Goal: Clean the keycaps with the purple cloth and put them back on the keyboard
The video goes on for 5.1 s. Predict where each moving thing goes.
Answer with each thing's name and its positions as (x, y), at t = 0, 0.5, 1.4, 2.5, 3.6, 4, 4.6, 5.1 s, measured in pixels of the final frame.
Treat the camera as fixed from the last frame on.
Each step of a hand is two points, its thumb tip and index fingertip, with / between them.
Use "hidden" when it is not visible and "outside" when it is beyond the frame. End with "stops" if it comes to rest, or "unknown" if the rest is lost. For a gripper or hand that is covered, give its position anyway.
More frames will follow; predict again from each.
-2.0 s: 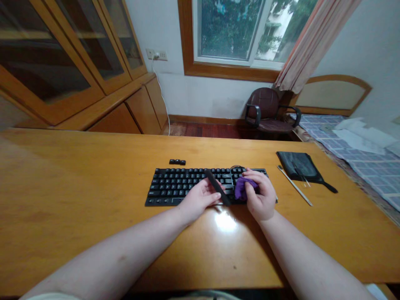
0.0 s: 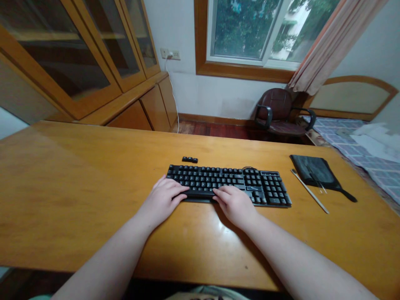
long black spacebar keycap: (200, 193) (198, 195) (199, 197) (213, 196) (213, 196) (213, 196) hidden hidden
purple cloth: hidden hidden hidden hidden hidden (227, 202) (224, 194) (220, 193)
small black keycap: (195, 160) (195, 160) (195, 160) (195, 160) (195, 160) (205, 154) (215, 188) (217, 191)
black keyboard: (226, 185) (226, 185) (226, 185) (233, 186) (243, 185) stops
left hand: (186, 195)/(189, 190) (186, 196)/(189, 191) (186, 198)/(189, 199) (186, 200)/(178, 169) (196, 157)/(195, 156) (206, 158)/(207, 156) (215, 191)/(216, 181) (214, 195)/(218, 186)
right hand: (215, 197)/(213, 190) (214, 197)/(212, 190) (215, 201)/(213, 201) (211, 208)/(212, 209) (214, 210)/(210, 209) (226, 205)/(221, 198) (229, 190)/(227, 187) (220, 199)/(225, 183)

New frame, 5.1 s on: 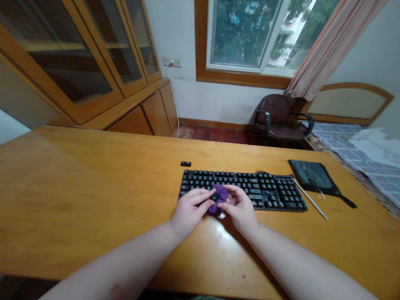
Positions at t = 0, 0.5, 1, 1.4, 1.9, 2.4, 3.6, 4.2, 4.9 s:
purple cloth: (218, 198) (219, 208) (219, 209) (219, 210) (222, 205) (219, 207) (224, 205) (227, 202) (223, 209)
left hand: (212, 200)/(216, 191) (213, 203)/(215, 200) (215, 205)/(216, 197) (209, 197)/(215, 188) (211, 198)/(211, 186) (212, 202)/(205, 202) (209, 200)/(208, 202) (211, 197)/(217, 191) (214, 202)/(205, 201)
right hand: (218, 204)/(223, 188) (218, 202)/(217, 197) (220, 200)/(219, 197) (220, 201)/(218, 200) (225, 195)/(223, 191) (215, 206)/(214, 192) (227, 191)/(225, 187) (234, 187)/(231, 184) (219, 201)/(218, 199)

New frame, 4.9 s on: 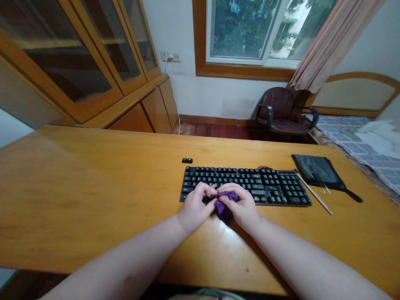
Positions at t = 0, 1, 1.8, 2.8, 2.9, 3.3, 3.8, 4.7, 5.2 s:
purple cloth: (225, 204) (229, 200) (235, 199) (234, 201) (234, 201) (233, 201) (233, 201) (229, 203) (228, 202)
small black keycap: (214, 193) (215, 194) (198, 188) (197, 196) stops
small black keycap: (190, 160) (190, 160) (190, 160) (190, 160) (190, 160) (190, 160) (190, 160) (189, 161) (205, 157)
left hand: (216, 198)/(207, 197) (216, 200)/(220, 187) (198, 189)/(200, 186) (199, 198)/(200, 199) (199, 199)/(200, 199) (198, 197)/(200, 197) (198, 197)/(199, 199) (184, 158)/(186, 156) (206, 161)/(205, 157)
right hand: (221, 197)/(220, 195) (220, 195)/(220, 191) (227, 196)/(225, 193) (225, 197)/(223, 197) (225, 197)/(222, 197) (225, 198)/(222, 198) (224, 198)/(222, 198) (225, 205)/(223, 194) (232, 195)/(228, 193)

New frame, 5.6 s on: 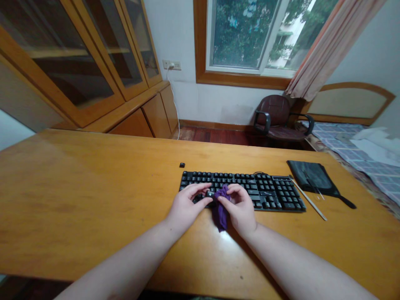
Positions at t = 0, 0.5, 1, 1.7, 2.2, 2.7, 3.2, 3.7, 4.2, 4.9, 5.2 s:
purple cloth: (221, 206) (213, 206) (213, 214) (212, 212) (211, 209) (214, 205) (209, 213) (215, 210) (219, 208) (215, 209) (213, 211)
small black keycap: (210, 193) (210, 194) (212, 199) (211, 195) (210, 192) (209, 192) (211, 200) (212, 198) (214, 202) (212, 198) (213, 198)
left hand: (210, 199)/(210, 188) (208, 198)/(208, 190) (212, 201)/(208, 199) (213, 202)/(211, 193) (208, 194)/(207, 187) (210, 198)/(209, 186) (213, 204)/(209, 199) (213, 203)/(208, 195) (213, 207)/(213, 202) (214, 205)/(211, 195) (211, 203)/(213, 194)
right hand: (220, 197)/(228, 196) (217, 202)/(216, 192) (216, 202)/(213, 198) (217, 202)/(212, 197) (219, 200)/(215, 195) (221, 198)/(221, 190) (214, 205)/(213, 200) (220, 196)/(215, 196) (220, 195)/(217, 192) (217, 201)/(217, 199) (216, 205)/(216, 204)

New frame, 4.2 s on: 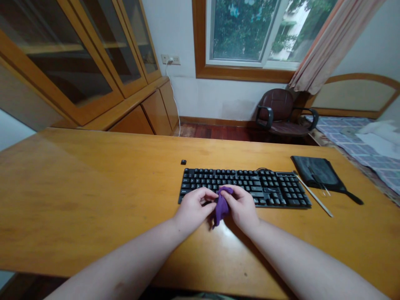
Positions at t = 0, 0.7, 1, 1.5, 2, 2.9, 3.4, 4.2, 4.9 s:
purple cloth: (222, 205) (218, 206) (217, 208) (216, 210) (216, 210) (215, 211) (215, 211) (213, 214) (220, 199)
small black keycap: (217, 199) (216, 195) (216, 195) (197, 186) (190, 198) stops
small black keycap: (183, 162) (183, 162) (183, 162) (183, 162) (183, 162) (183, 162) (183, 162) (183, 162) (198, 167)
left hand: (216, 204)/(216, 199) (217, 202)/(213, 192) (214, 200)/(216, 191) (199, 191)/(202, 176) (189, 200)/(193, 199) (191, 200)/(193, 198) (189, 200)/(191, 199) (180, 169)/(181, 167) (197, 169)/(198, 162)
right hand: (223, 191)/(220, 189) (221, 198)/(220, 195) (219, 202)/(219, 201) (218, 205)/(215, 202) (217, 205)/(215, 202) (217, 206)/(215, 202) (217, 205)/(215, 203) (214, 210)/(209, 201) (229, 193)/(222, 184)

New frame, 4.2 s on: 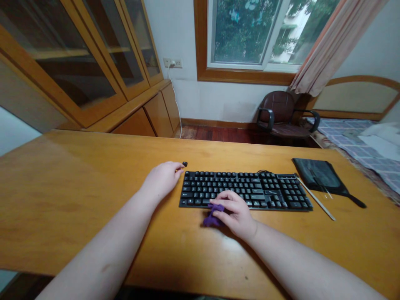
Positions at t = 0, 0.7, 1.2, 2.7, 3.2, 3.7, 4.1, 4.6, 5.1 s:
purple cloth: (214, 216) (221, 201) (222, 201) (218, 209) (220, 214) (222, 200) (219, 204) (215, 208) (221, 200)
small black keycap: (185, 164) (199, 169) (219, 196) (217, 199) (218, 198) (217, 192) (219, 193) (217, 198) (217, 194)
left hand: (182, 170)/(183, 168) (199, 171)/(200, 163) (217, 201)/(217, 189) (219, 202)/(214, 197) (218, 202)/(216, 195) (216, 195)/(213, 190) (216, 197)/(219, 188) (219, 204)/(212, 198) (219, 201)/(216, 192)
right hand: (215, 212)/(210, 203) (230, 195)/(223, 186) (230, 192)/(226, 188) (220, 203)/(218, 200) (222, 197)/(221, 198) (226, 192)/(225, 187) (224, 196)/(222, 189) (220, 202)/(217, 196) (221, 198)/(220, 193)

